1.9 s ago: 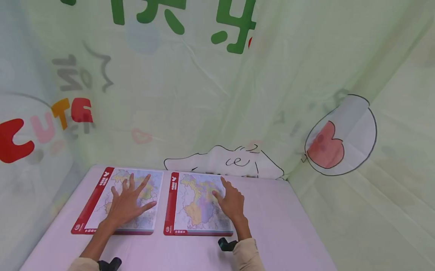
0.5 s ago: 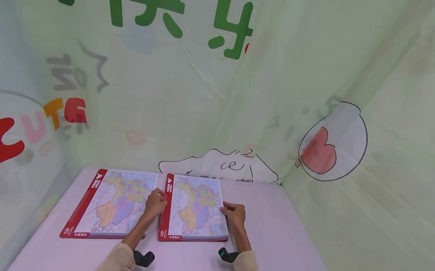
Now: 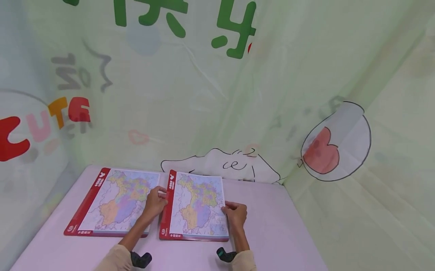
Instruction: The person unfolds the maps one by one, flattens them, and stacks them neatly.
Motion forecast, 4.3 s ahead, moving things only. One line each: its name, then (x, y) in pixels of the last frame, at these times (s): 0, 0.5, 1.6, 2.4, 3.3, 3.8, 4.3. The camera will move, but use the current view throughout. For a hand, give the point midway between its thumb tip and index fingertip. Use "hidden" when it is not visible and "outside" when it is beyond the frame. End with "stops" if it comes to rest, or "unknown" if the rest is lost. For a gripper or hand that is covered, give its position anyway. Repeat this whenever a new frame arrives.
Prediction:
red-edged folding map of China: (194, 205) (190, 200) (187, 202) stops
red-edged folding map of China: (116, 201) (116, 201) (116, 201) (116, 201) (116, 201) (116, 201) (89, 202)
left hand: (177, 195) (166, 191) (121, 185) (116, 186) (110, 188) (107, 193) (109, 196)
right hand: (234, 204) (241, 196) (274, 206) (278, 206) (280, 199) (190, 200) (170, 212)

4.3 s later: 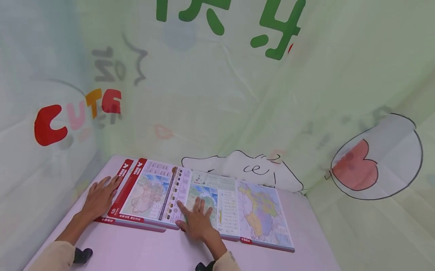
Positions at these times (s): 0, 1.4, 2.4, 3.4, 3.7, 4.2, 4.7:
red-edged folding map of China: (120, 193) (123, 239) (122, 245) (115, 250) (112, 255) (108, 262) outside
left hand: (129, 186) (120, 206) (111, 209) (106, 214) (100, 217) unknown
right hand: (186, 209) (190, 203) (176, 229) (175, 235) (178, 236) (178, 238) (182, 238)

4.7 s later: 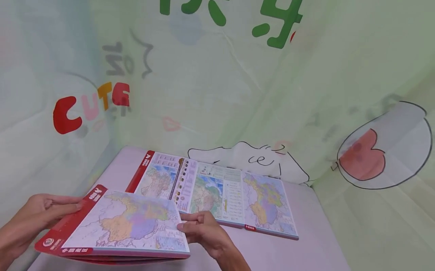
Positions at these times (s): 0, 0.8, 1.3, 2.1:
red-edged folding map of China: (121, 224) (185, 196) (201, 186) (200, 188)
left hand: (95, 201) (169, 184) (186, 174) (185, 176)
right hand: (187, 221) (227, 194) (238, 189) (238, 188)

